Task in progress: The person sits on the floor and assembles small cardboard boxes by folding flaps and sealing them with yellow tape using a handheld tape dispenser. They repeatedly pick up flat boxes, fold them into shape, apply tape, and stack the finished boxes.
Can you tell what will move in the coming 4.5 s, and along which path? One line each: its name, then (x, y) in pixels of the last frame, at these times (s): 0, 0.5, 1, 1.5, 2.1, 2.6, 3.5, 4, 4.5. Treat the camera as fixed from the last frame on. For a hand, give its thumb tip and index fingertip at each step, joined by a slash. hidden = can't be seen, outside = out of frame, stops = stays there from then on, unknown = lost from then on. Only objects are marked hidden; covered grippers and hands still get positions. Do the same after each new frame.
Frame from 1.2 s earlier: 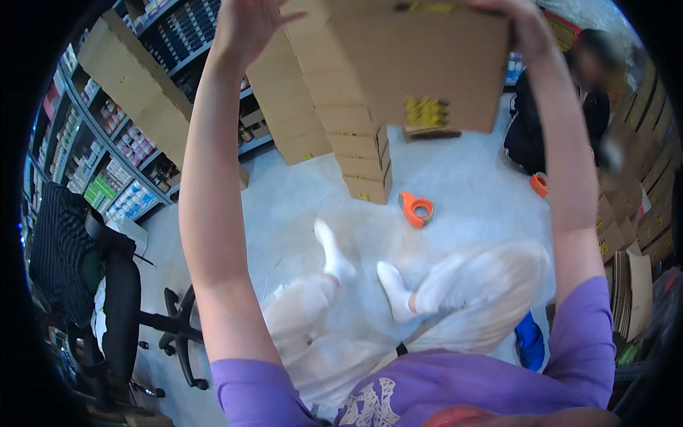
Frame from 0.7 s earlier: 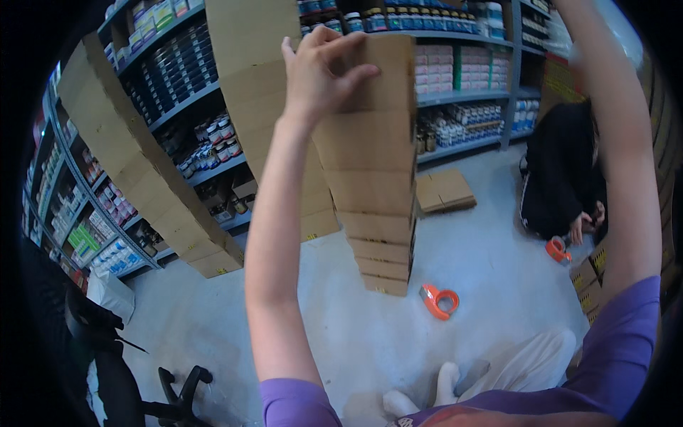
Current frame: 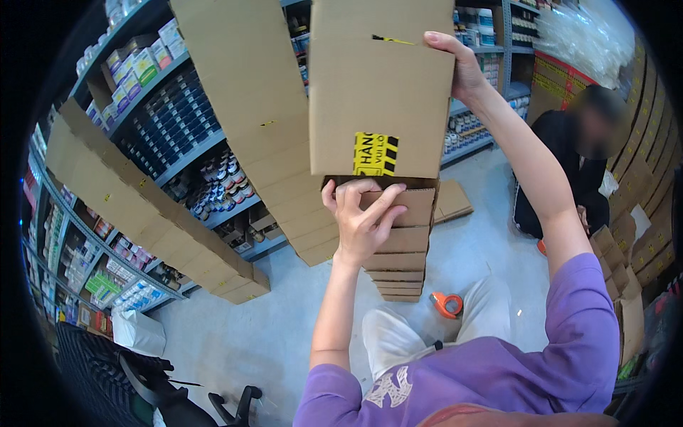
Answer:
short stack of nested cardboard boxes with yellow tape: (379, 85) (377, 102) (425, 73) (439, 56) (434, 77) (370, 119) (356, 131) (338, 149) (323, 149)
tall stack of nested cardboard boxes: (403, 246) (403, 246) (403, 246) (403, 246) (403, 246) (403, 246) (390, 235) (383, 239) (374, 246)
left hand: (402, 208)/(402, 191) (399, 210)/(392, 198) (395, 206)/(372, 209) (362, 215)/(351, 185) (359, 219)/(364, 198) (288, 166)/(285, 125) (296, 140)/(312, 113) (283, 164)/(298, 134) (265, 177)/(273, 157)
right hand: (427, 37)/(406, 35) (437, 48)/(419, 50) (495, 49)/(467, 48) (513, 50)/(488, 47) (484, 53)/(477, 64) (430, 90)/(409, 39) (413, 99)/(391, 58) (399, 117)/(375, 78) (454, 164)/(422, 69)

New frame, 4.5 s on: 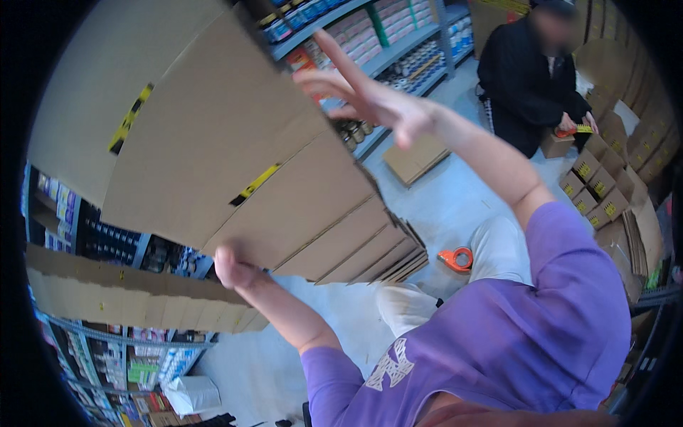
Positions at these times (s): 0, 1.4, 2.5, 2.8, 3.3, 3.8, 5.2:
short stack of nested cardboard boxes with yellow tape: (251, 181) (232, 41) (253, 60) (253, 60) hidden hidden hidden
tall stack of nested cardboard boxes: (357, 246) (329, 154) (324, 169) stops
pile of flat cardboard boxes: (416, 159) (416, 159) (416, 159) (416, 159) (421, 164) (413, 163) (434, 225)
single flat cardboard box: (415, 156) (415, 156) (415, 156) (415, 156) (420, 162) (411, 161) (427, 230)
left hand: (208, 241)/(209, 210) (326, 157)/(294, 156) (337, 180)/(297, 172) (368, 222)/(342, 229) (430, 253)/(391, 258) (428, 252)/(388, 255) (421, 246)/(398, 243)
right hand: (406, 159)/(321, 36) (331, 142)/(322, 106) (368, 148)/(356, 114) (404, 140)/(411, 130) (437, 146)/(448, 146) (427, 152)/(431, 156) (454, 217)/(451, 220)

